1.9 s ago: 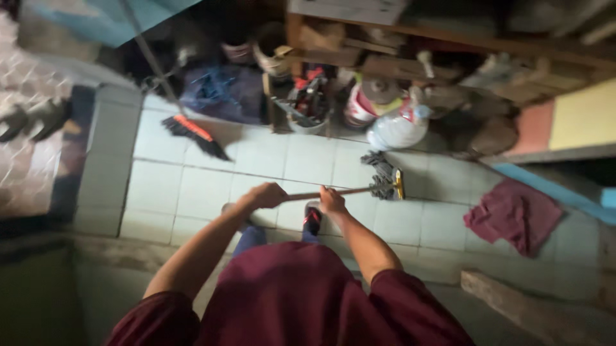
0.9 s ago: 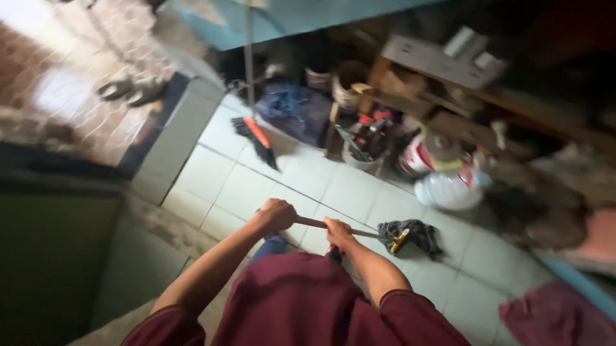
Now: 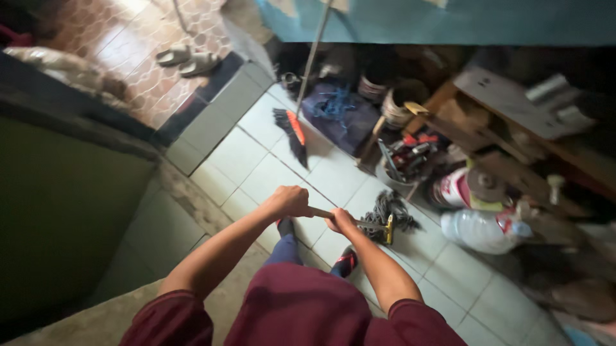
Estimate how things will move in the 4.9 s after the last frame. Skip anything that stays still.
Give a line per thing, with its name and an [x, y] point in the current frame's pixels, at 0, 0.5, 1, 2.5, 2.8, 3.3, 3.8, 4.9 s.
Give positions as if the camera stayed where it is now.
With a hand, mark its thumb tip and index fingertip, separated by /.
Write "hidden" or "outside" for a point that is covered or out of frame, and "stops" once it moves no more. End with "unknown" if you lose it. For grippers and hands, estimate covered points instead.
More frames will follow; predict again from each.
string mop with yellow handle: [366, 224] [439, 282] [458, 292] [403, 226] [430, 251] [409, 251] [329, 190] [430, 268]
left hand: [312, 215]/[296, 212] [387, 266]/[366, 263] [390, 274]/[372, 275] [348, 217]/[335, 217] [385, 236]/[363, 235] [342, 235]/[333, 235] [257, 190]/[243, 189] [367, 252]/[362, 250]
right hand: [325, 216]/[328, 217] [398, 265]/[403, 262] [412, 278]/[417, 271] [366, 221]/[368, 218] [395, 239]/[395, 238] [363, 245]/[368, 238] [287, 197]/[290, 191] [392, 259]/[397, 255]

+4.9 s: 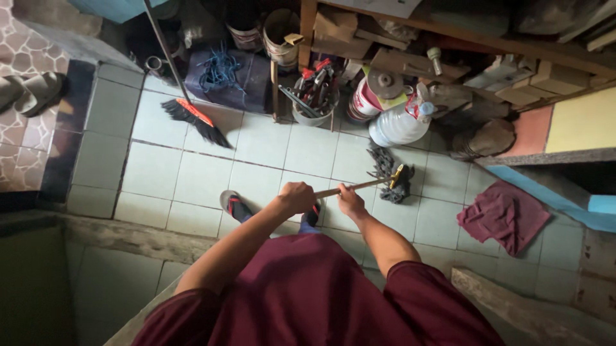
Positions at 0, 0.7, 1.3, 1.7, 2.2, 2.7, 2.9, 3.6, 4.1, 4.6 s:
string mop with yellow handle: [368, 185] [291, 179] [355, 180] [395, 201] [383, 199] [317, 180] [316, 180] [328, 181] [270, 169] [308, 165]
left hand: [309, 200]/[305, 200] [210, 186]/[191, 201] [302, 169]/[281, 167] [345, 188]/[338, 183] [322, 203]/[322, 205] [259, 198]/[250, 208] [257, 195]/[247, 199] [271, 197]/[265, 203] [193, 186]/[185, 197] [248, 184]/[236, 191]
right hand: [336, 193]/[338, 188] [247, 191]/[244, 191] [309, 171]/[308, 172] [356, 191]/[354, 191] [341, 196]/[342, 198] [282, 194]/[282, 193] [279, 193]/[277, 194] [298, 193]/[297, 192] [239, 186]/[237, 187] [273, 182]/[272, 183]

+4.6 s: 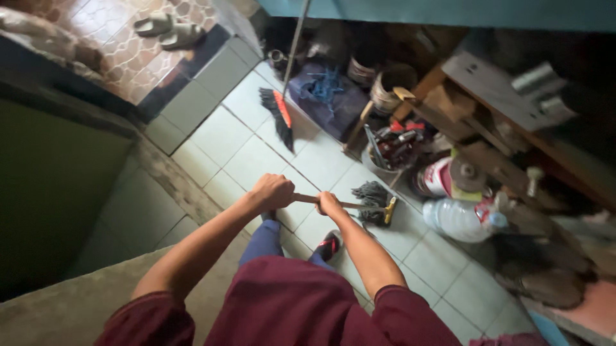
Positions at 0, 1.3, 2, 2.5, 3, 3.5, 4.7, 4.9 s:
string mop with yellow handle: [356, 207] [377, 220] [431, 280] [399, 255] [331, 216] [296, 188] [391, 261] [376, 259]
left hand: [296, 198]/[283, 198] [313, 210]/[291, 209] [385, 248]/[372, 240] [336, 226]/[325, 224] [273, 190]/[259, 191] [233, 158]/[216, 162] [333, 226]/[325, 220] [305, 234]/[291, 232]
right hand: [315, 205]/[314, 206] [329, 211]/[332, 208] [397, 255]/[399, 252] [357, 236]/[360, 232] [295, 206]/[297, 201] [258, 180]/[262, 176] [353, 231]/[355, 233] [336, 244]/[338, 241]

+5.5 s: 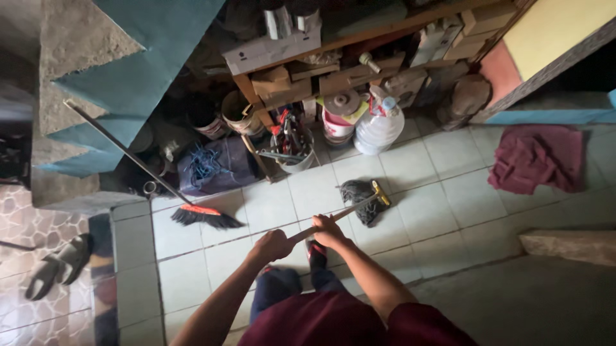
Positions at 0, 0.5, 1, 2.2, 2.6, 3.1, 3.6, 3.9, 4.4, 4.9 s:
string mop with yellow handle: [347, 210] [349, 207] [339, 210] [353, 201] [344, 195] [270, 203] [258, 218] [269, 218] [311, 202] [352, 210]
left hand: [297, 237]/[281, 251] [299, 238]/[287, 248] [282, 241]/[276, 246] [309, 229]/[301, 238] [278, 216]/[283, 221] [177, 217]/[185, 231] [185, 240]/[177, 251] [202, 254]/[192, 272] [237, 224]/[225, 239] [304, 244]/[301, 243]
right hand: [313, 228]/[313, 225] [317, 227]/[316, 223] [305, 229]/[305, 224] [321, 218]/[325, 210] [307, 212]/[307, 204] [232, 221]/[238, 214] [224, 246]/[230, 238] [235, 249]/[237, 243] [276, 219]/[281, 221] [323, 224]/[326, 223]

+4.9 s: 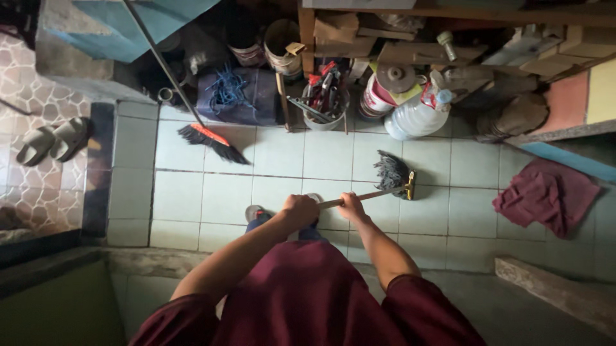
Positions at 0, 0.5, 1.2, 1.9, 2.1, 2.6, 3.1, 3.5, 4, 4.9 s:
string mop with yellow handle: [372, 195] [330, 183] [359, 181] [369, 183] [348, 188] [257, 195] [214, 191] [281, 179] [334, 173] [318, 174]
left hand: [316, 215]/[311, 213] [260, 205]/[254, 211] [303, 183]/[297, 184] [317, 182]/[313, 182] [289, 195]/[287, 197] [181, 222]/[157, 232] [131, 227]/[92, 244] [232, 200]/[222, 202] [282, 183]/[305, 181] [276, 195]/[269, 198]
right hand: [335, 200]/[339, 200] [285, 194]/[289, 191] [323, 179]/[327, 181] [328, 182]/[335, 180] [306, 192]/[308, 192] [197, 218]/[201, 217] [174, 210]/[182, 211] [248, 190]/[251, 190] [299, 181]/[305, 178] [284, 197]/[289, 174]

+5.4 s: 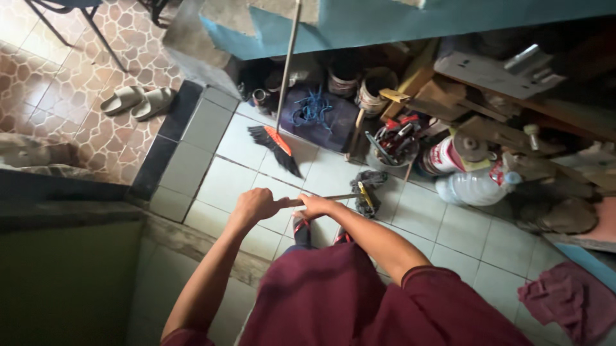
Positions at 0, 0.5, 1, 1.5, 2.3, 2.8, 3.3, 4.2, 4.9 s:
string mop with yellow handle: [341, 197] [340, 199] [379, 201] [442, 231] [452, 218] [376, 183] [363, 197] [359, 204] [366, 215]
left hand: [288, 202]/[267, 207] [293, 205]/[273, 216] [346, 199]/[320, 191] [391, 230]/[378, 223] [374, 184]/[376, 185] [373, 205]/[363, 177] [393, 199]/[389, 189] [392, 214]/[389, 206] [392, 224]/[390, 218]
right hand: [293, 216]/[299, 200] [307, 218]/[306, 198] [343, 207]/[346, 192] [396, 230]/[402, 219] [400, 185]/[407, 193] [392, 162]/[396, 178] [438, 184]/[441, 202] [447, 212]/[447, 227] [440, 256]/[441, 244]

